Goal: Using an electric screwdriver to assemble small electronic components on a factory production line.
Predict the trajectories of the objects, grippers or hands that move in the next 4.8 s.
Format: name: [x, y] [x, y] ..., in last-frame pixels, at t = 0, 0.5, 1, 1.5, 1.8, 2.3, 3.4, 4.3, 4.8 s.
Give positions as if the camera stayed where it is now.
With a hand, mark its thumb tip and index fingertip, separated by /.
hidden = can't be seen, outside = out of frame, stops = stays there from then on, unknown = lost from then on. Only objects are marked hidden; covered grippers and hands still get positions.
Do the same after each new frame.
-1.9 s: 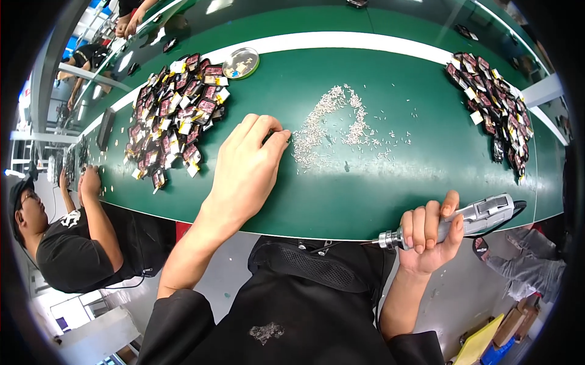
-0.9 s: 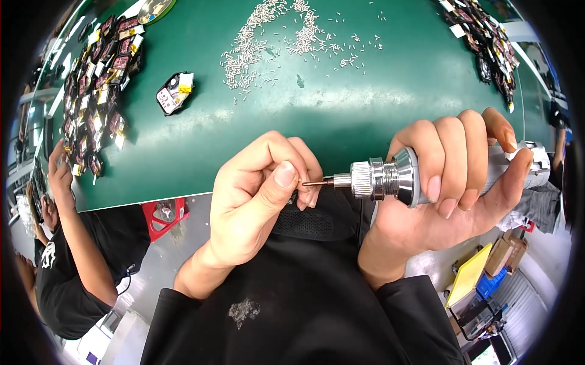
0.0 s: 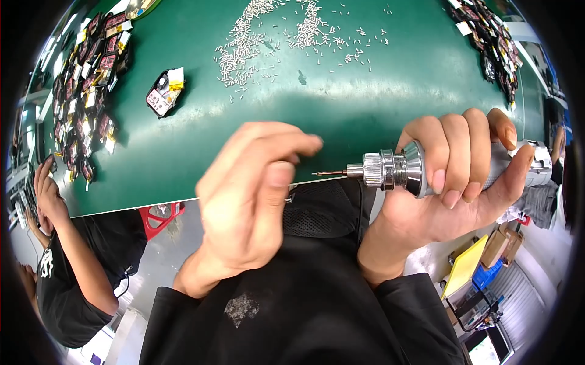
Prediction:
silver electric screwdriver: [450, 168] [441, 131] [438, 109] [440, 116] [439, 114] [435, 127] [383, 194] [393, 198] [431, 163]
black watch case with red circuit board and battery: hidden hidden [42, 94] [41, 100] [38, 91] [215, 151] [288, 157] [293, 169] [304, 169]
tiny silver screw: [315, 173] [337, 148] [330, 147] [323, 145] [319, 144] [310, 155] hidden hidden [313, 166]
right hand: [535, 155]/[515, 142] [477, 107]/[460, 111] [474, 103]/[455, 99] [477, 107]/[455, 107] [470, 105]/[452, 106] [469, 108]/[452, 105] [349, 187]/[335, 183] [364, 198]/[349, 192] [541, 170]/[498, 144]

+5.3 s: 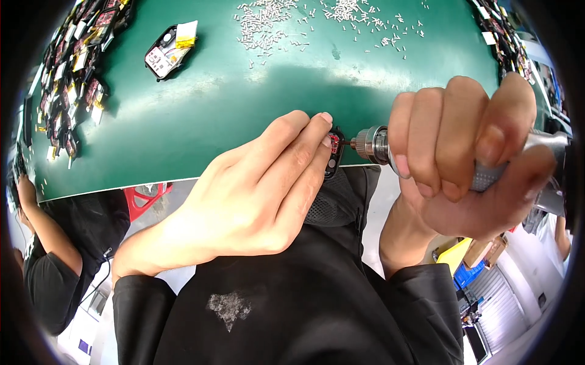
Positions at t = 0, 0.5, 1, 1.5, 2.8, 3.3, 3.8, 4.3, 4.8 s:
silver electric screwdriver: [466, 160] [524, 162] [468, 136] [472, 141] [490, 182] [492, 189] [497, 177] [487, 164] [482, 141]
black watch case with red circuit board and battery: [331, 151] [313, 164] hidden hidden hidden hidden hidden hidden hidden
tiny silver screw: hidden hidden hidden hidden [342, 160] [342, 151] [366, 141] [392, 154] [371, 119]
left hand: [296, 172]/[318, 139] [273, 179]/[282, 147] [99, 64]/[89, 37] [220, 21]/[225, 10] [321, 136]/[328, 153] [330, 126]/[332, 154] [351, 133]/[349, 143] [378, 148]/[371, 147] unknown
right hand: [547, 162]/[494, 142] [544, 203]/[523, 145] [497, 125]/[478, 119] [493, 128]/[478, 126] [560, 191]/[554, 179] [557, 216]/[555, 196] [538, 176]/[532, 169] [528, 158]/[523, 154] [511, 127]/[505, 124]

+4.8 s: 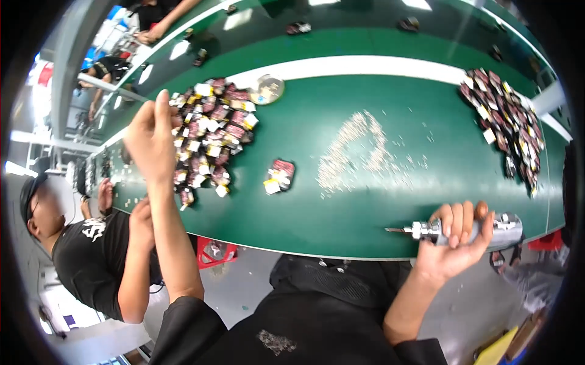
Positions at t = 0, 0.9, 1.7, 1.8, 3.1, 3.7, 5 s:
silver electric screwdriver: [466, 232] [459, 226] [455, 258] [455, 260] [416, 262] [449, 231] outside
black watch case with red circuit board and battery: [200, 57] [192, 58] [368, 235] [370, 236] [382, 233] [380, 239] [378, 237]
tiny silver screw: [387, 229] [379, 236] [374, 268] [372, 272] hidden [384, 232] hidden
left hand: [169, 95]/[176, 109] [197, 62]/[197, 58] [345, 247]/[372, 230] [348, 246]/[374, 230] [363, 250]/[374, 231] [353, 254]/[371, 230] [363, 253]/[376, 238]
right hand: [493, 213]/[484, 213] [478, 210]/[468, 212] [484, 240]/[474, 243] [481, 241]/[471, 245] [396, 257]/[386, 257] [508, 224]/[471, 219] unknown

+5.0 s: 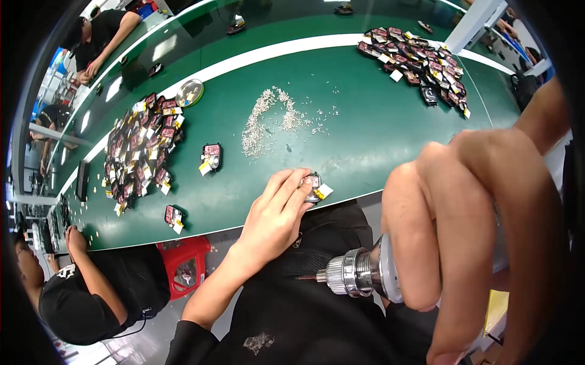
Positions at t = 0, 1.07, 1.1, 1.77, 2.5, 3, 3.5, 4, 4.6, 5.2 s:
silver electric screwdriver: [430, 265] [398, 164] [398, 164] [399, 161] [390, 163] [385, 150] [383, 155] [382, 152] [376, 194] [364, 195]
black watch case with red circuit board and battery: [313, 187] [216, 33] [216, 33] [216, 33] [216, 33] [216, 33] [216, 33] [216, 33] hidden hidden
black watch case with red circuit board and battery: [155, 69] [155, 69] [155, 69] hidden hidden hidden [126, 89] [215, 78] [311, 172] [325, 188]
tiny silver screw: hidden hidden hidden hidden [305, 194] [297, 179] [304, 191] [304, 189] [293, 235] [305, 207]
left hand: [305, 208]/[309, 186] [225, 139]/[225, 125] [228, 140]/[228, 127] [274, 165]/[273, 172] [301, 190]/[302, 198] [261, 167]/[264, 162] [129, 94]/[116, 98] [208, 96]/[213, 71] [300, 177]/[308, 161] [307, 203]/[316, 179]

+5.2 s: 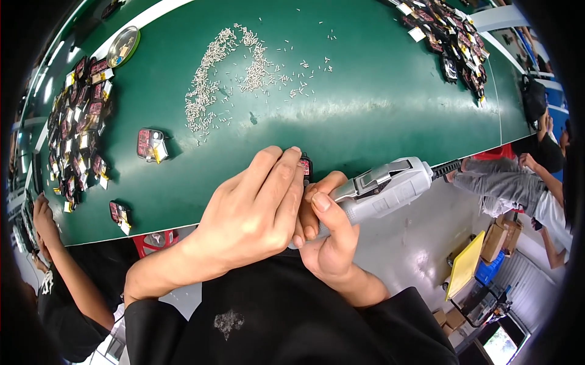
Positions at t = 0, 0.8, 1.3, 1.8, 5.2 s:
silver electric screwdriver: [361, 196] [422, 157] [408, 146] [454, 154] [413, 145]
black watch case with red circuit board and battery: [303, 168] [302, 175] [303, 172] [275, 169] hidden
tiny silver screw: [277, 222] [301, 165] hidden hidden hidden
left hand: [279, 194]/[293, 164] [274, 203]/[286, 168] [275, 191]/[291, 165] [247, 200]/[254, 158] [37, 271]/[69, 284]
right hand: [320, 194]/[320, 198] [489, 139]/[439, 138] [422, 133]/[390, 139] [460, 181]/[423, 148] [425, 125]/[411, 130]

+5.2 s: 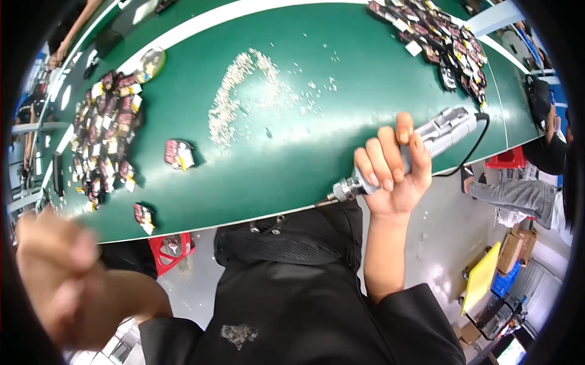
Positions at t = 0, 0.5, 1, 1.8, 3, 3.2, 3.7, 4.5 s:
silver electric screwdriver: [409, 153] [417, 151] [415, 153] [399, 166] [390, 185] [382, 194] [406, 169] [417, 141]
tiny silver screw: hidden hidden hidden hidden [280, 208] [285, 209] [292, 193] [324, 175]
left hand: [73, 238]/[99, 256] [263, 51]/[268, 41] [249, 52]/[249, 47] [228, 170]/[233, 167] [275, 204]/[286, 207] [279, 205]/[278, 208] [192, 181]/[203, 165] [74, 102]/[69, 100]
right hand: [419, 134]/[406, 140] [421, 139]/[409, 147] [420, 142]/[409, 148] [425, 139]/[412, 146] [469, 154]/[451, 153] [469, 166]/[447, 163] [457, 135]/[443, 134] [436, 124]/[427, 125]

